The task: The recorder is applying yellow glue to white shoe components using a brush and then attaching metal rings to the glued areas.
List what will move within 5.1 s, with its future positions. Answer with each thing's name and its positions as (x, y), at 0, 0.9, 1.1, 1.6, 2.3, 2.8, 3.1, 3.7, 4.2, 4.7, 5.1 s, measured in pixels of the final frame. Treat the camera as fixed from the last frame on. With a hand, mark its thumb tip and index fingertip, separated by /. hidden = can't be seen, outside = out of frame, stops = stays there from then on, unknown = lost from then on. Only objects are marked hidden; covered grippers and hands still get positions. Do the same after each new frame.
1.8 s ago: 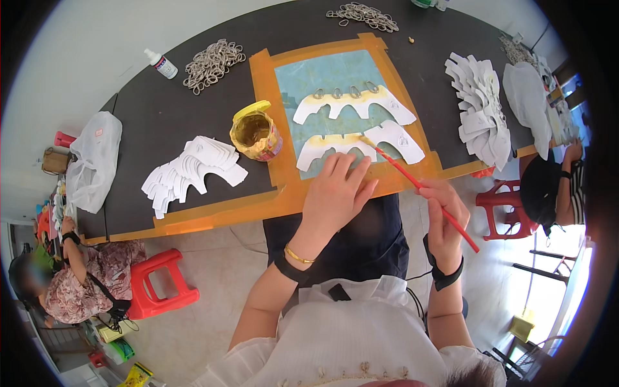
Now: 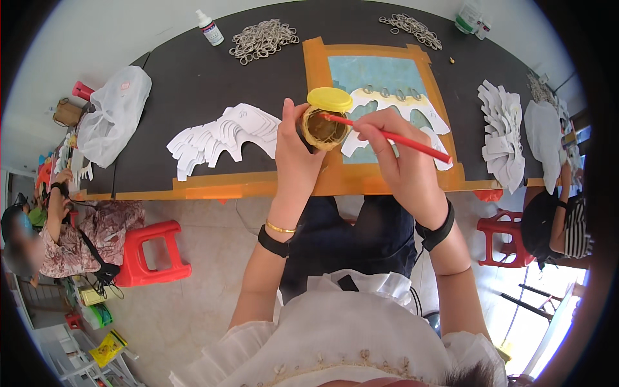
glue jar with yellow flip lid: (324, 127) (325, 125) (324, 125) (325, 125) (318, 122) (327, 122) (327, 122) (327, 123) (308, 114) (299, 114) (299, 114)
red-handled glue brush: (387, 135) (401, 137) (402, 140) (401, 155) (430, 83) (420, 142) (418, 135) (438, 168) (416, 104) (487, 150) (462, 190)
left hand: (332, 140)/(280, 99) (330, 140)/(294, 99) (329, 141)/(294, 99) (327, 142)/(295, 99) (325, 143)/(288, 105) (327, 142)/(300, 100) (327, 141)/(299, 99) (327, 142)/(304, 101) (325, 136)/(278, 100) (339, 151)/(333, 124) (405, 180)/(414, 164)
right hand: (365, 129)/(369, 127) (445, 137)/(422, 138) (443, 141)/(421, 142) (440, 149)/(423, 151) (487, 117)/(468, 106) (452, 137)/(432, 143) (463, 136)/(443, 140) (473, 168)/(453, 171) (479, 134)/(456, 124) (508, 203)/(503, 181) (471, 211)/(467, 198)

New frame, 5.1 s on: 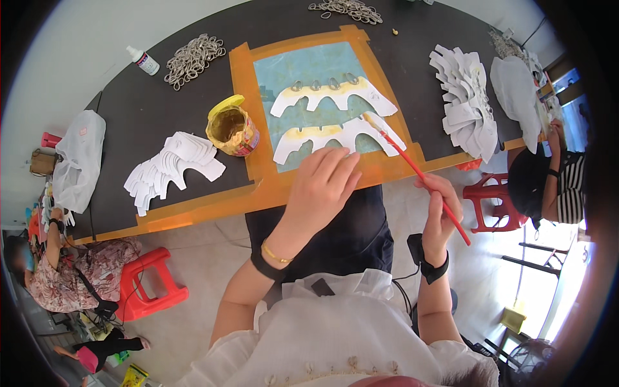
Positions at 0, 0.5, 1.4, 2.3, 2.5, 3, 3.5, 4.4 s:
red-handled glue brush: (421, 174) (414, 172) (416, 169) (402, 171) (405, 176) (412, 175) (411, 180) (417, 175)
left hand: (352, 175)/(357, 156) (360, 177)/(354, 149) (357, 174)/(351, 152) (350, 169)/(350, 154) (351, 170)/(352, 154) (352, 169)/(352, 155) (351, 168)/(352, 154) (348, 163)/(348, 151)
right hand: (436, 195)/(428, 181) (430, 183)/(419, 176) (433, 179)/(419, 174) (418, 182)/(405, 176) (420, 187)/(409, 181) (425, 189)/(416, 181) (422, 194)/(415, 188) (423, 187)/(418, 176)

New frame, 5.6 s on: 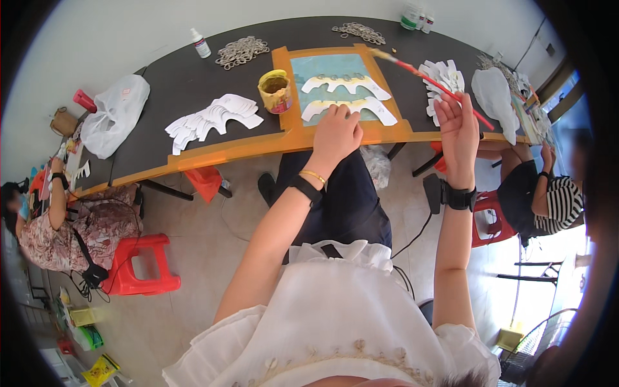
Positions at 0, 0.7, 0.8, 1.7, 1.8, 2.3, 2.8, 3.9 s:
glue jar with yellow flip lid: (276, 93) (277, 95) (278, 96) (294, 104) (291, 103) (287, 103) (290, 100) (272, 99)
red-handled glue brush: (437, 85) (316, 64) (312, 68) (368, 75) (378, 77) (361, 83) (347, 102) (401, 61)
left hand: (354, 126)/(356, 119) (291, 113)/(251, 88) (293, 112)/(254, 90) (294, 120)/(264, 87) (293, 119)/(262, 87) (291, 116)/(257, 90) (294, 116)/(262, 85) (283, 114)/(246, 95)
right hand: (467, 100)/(452, 93) (305, 63)/(309, 67) (303, 66)/(305, 69) (411, 61)/(396, 70) (427, 67)/(411, 74) (403, 72)/(389, 79) (380, 86)/(368, 95) (442, 91)/(426, 73)

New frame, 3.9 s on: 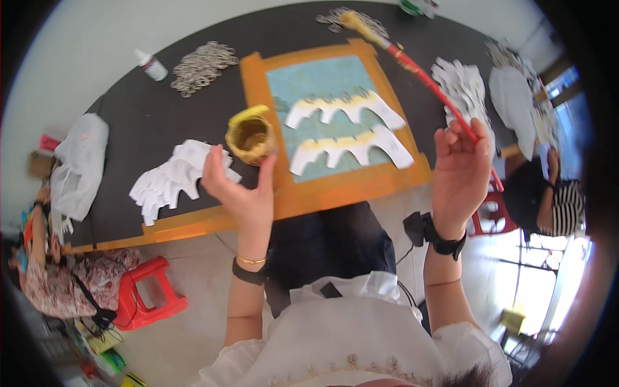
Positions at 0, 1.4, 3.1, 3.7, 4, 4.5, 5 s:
red-handled glue brush: (436, 91) (439, 164) (432, 168) (423, 168) (433, 166) (432, 165) (435, 162)
left hand: (268, 161)/(215, 148) (393, 182)/(390, 154) (383, 187)/(376, 161) (381, 186)/(375, 161) (382, 187)/(375, 160) (396, 187)/(390, 153) (399, 184)/(388, 151)
right hand: (487, 150)/(469, 116) (460, 170)/(447, 166) (455, 173)/(442, 170) (450, 172)/(436, 169) (457, 171)/(444, 167) stops

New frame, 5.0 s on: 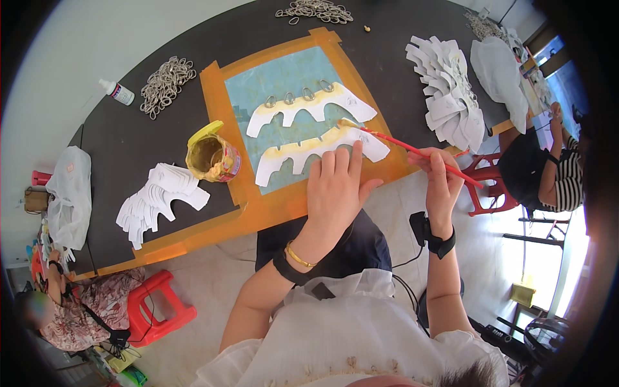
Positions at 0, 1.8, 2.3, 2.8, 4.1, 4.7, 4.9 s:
red-handled glue brush: (413, 150) (395, 153) (409, 145) (404, 148) (412, 170) (468, 121) (451, 122)
right hand: (437, 153)/(422, 150) (425, 145)/(408, 148) (439, 138)/(423, 141) (432, 142)/(414, 145) (431, 179)/(421, 172) (489, 160)/(480, 144) (485, 161)/(474, 143)

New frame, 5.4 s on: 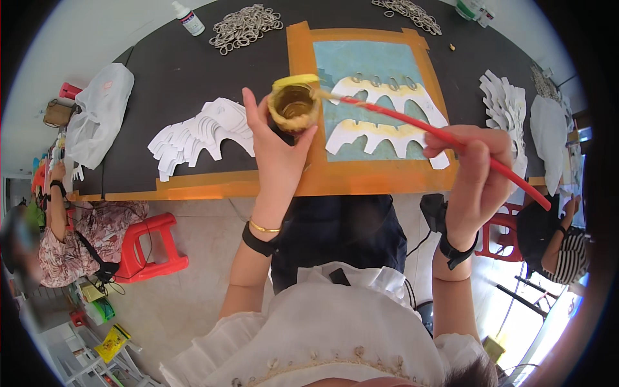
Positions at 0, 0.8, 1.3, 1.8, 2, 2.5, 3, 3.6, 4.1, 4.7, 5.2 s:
red-handled glue brush: (438, 134) (472, 103) (423, 162) (418, 173) (432, 167) (421, 166) (423, 167) (428, 164) (433, 164) (486, 171) (453, 145)
left hand: (314, 127)/(246, 91) (313, 126)/(254, 94) (346, 161)/(344, 144) (330, 161)/(334, 146) (344, 157)/(346, 141) (342, 160)/(344, 143) (343, 158)/(344, 143) (373, 185)/(377, 148) (373, 181)/(375, 147) (368, 178)/(371, 146) (315, 137)/(252, 100)
right hand: (471, 142)/(458, 140) (519, 148)/(501, 138) (445, 166)/(436, 164) (428, 174)/(417, 173) (447, 173)/(437, 169) (440, 173)/(430, 169) (443, 176)/(430, 173) (441, 173)/(433, 167) (456, 171)/(442, 168) (520, 194)/(508, 189) (521, 179)/(495, 168)

